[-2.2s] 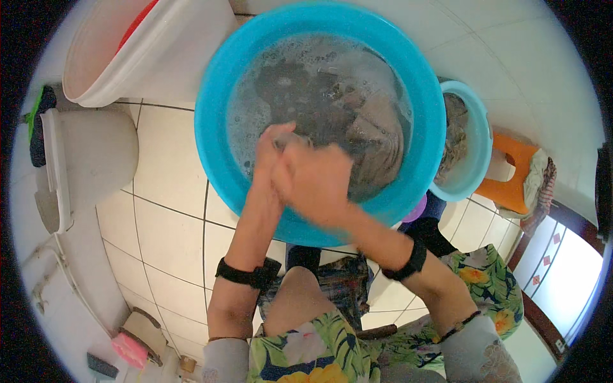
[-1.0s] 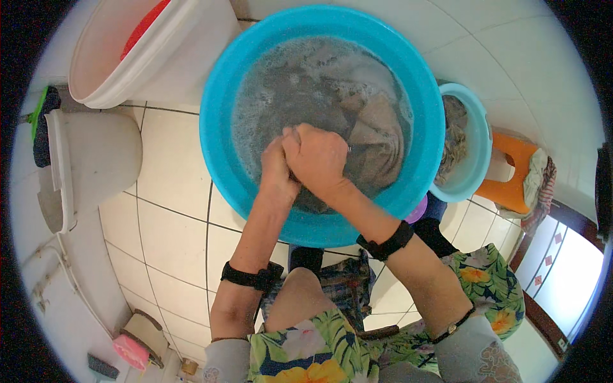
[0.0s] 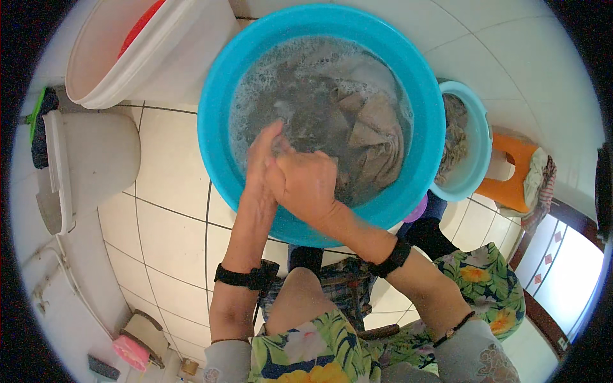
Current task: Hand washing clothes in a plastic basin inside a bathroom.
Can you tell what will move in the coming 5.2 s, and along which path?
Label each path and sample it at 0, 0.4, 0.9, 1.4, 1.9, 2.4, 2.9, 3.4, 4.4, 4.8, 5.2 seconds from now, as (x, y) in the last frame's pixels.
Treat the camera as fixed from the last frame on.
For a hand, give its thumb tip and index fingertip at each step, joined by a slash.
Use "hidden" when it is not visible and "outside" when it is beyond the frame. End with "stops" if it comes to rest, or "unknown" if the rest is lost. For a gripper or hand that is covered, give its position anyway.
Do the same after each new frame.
gray-brown wet garment: (352, 146) (335, 151) (351, 144) (344, 151) (349, 140) (352, 141) (344, 148) (354, 143) (354, 147) (347, 150) (351, 144)
left hand: (274, 125)/(282, 130) (262, 133)/(263, 132) (268, 120)/(281, 125) (273, 132)/(277, 131) (267, 124)/(279, 117) (274, 136)/(283, 135) (281, 133)/(278, 129) (279, 135)/(294, 129) (281, 128)/(294, 122) (289, 129)/(297, 128) (297, 138)/(295, 137)
right hand: (270, 165)/(287, 172) (309, 137)/(318, 131) (255, 192)/(270, 190) (298, 124)/(309, 126) (268, 176)/(277, 162) (272, 150)/(286, 157) (319, 138)/(323, 119) (263, 174)/(275, 165) (261, 177)/(272, 169) (304, 126)/(313, 127) (319, 150)/(325, 129)

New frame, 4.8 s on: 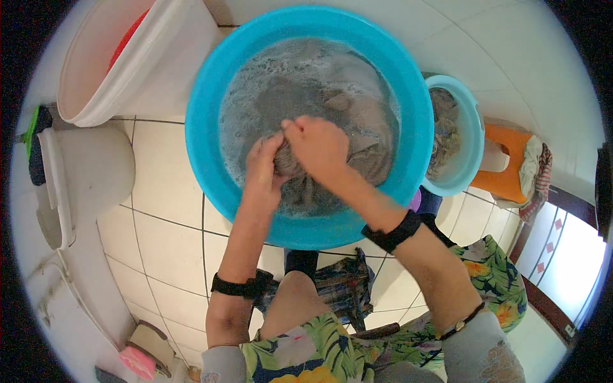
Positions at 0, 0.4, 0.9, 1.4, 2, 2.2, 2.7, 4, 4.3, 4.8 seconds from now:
gray-brown wet garment: (333, 151) (338, 145) (343, 146) (337, 140) (341, 146) (353, 139) (335, 131) (348, 133) (347, 132) (357, 139)
left hand: (273, 135)/(282, 133) (282, 143)/(282, 142) (271, 136)/(281, 131) (297, 154)/(287, 135) (319, 146)/(301, 147) (339, 135)/(323, 121) (279, 153)/(273, 139) (296, 123)/(308, 123) (310, 126)/(318, 128) (338, 140)/(329, 123)
right hand: (287, 130)/(298, 131) (307, 153)/(311, 131) (258, 178)/(278, 171) (370, 100)/(384, 100) (336, 145)/(335, 135) (387, 122)/(385, 114) (368, 167)/(366, 149) (299, 122)/(313, 137) (329, 127)/(335, 140) (419, 168)/(424, 171)

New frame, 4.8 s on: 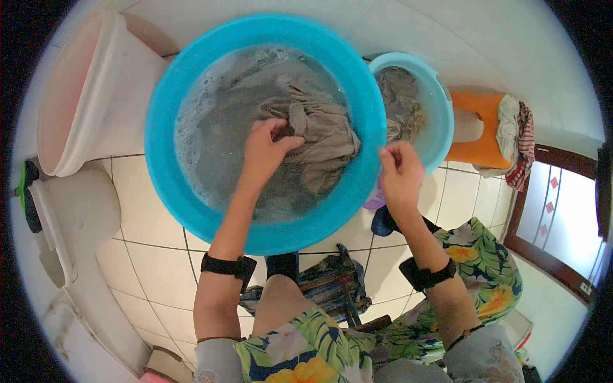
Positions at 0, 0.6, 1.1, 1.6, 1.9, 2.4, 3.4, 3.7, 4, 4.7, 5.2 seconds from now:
gray-brown wet garment: (312, 136) (316, 137) (309, 138) (309, 140) (288, 141) (285, 142) (289, 141) (282, 143) (300, 137) (291, 139) (275, 147)
left hand: (292, 140)/(282, 125) (300, 136)/(287, 130) (292, 139)/(287, 124) (287, 133)/(291, 118) (258, 135)/(263, 126) (227, 130)/(242, 134) (243, 142)/(255, 140) (224, 135)/(237, 132) (245, 130)/(254, 135) (241, 142)/(248, 147) (241, 147)/(235, 143)
right hand: (381, 153)/(389, 155) (355, 205)/(356, 191) (349, 199)/(349, 187) (338, 136)/(337, 127) (292, 139)/(298, 126) (227, 175)/(251, 172) (240, 164)/(255, 167) (237, 144)/(251, 153) (245, 143)/(261, 145) (241, 159)/(253, 161) (260, 120)/(268, 125)

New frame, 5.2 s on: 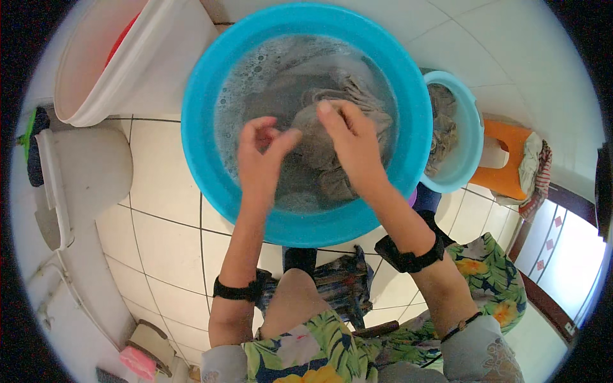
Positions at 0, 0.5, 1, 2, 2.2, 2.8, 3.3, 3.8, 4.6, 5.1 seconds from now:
gray-brown wet garment: (329, 140) (316, 144) (330, 140) (318, 151) (321, 151) (311, 146) (327, 140) (326, 140) (330, 147) (338, 141)
left hand: (293, 133)/(285, 127) (271, 135)/(286, 121) (261, 125)/(278, 125) (278, 134)/(282, 138) (289, 151)/(285, 142) (238, 130)/(245, 126) (262, 129)/(274, 131) (273, 139)/(282, 137) (256, 134)/(264, 136) (261, 132)/(275, 135)
right hand: (323, 109)/(324, 117) (321, 117)/(321, 101) (262, 176)/(277, 175) (308, 126)/(316, 126) (322, 131)/(326, 115) (314, 111)/(315, 100) (260, 153)/(275, 158) (264, 148)/(277, 156) (289, 132)/(301, 127) (261, 156)/(277, 164)

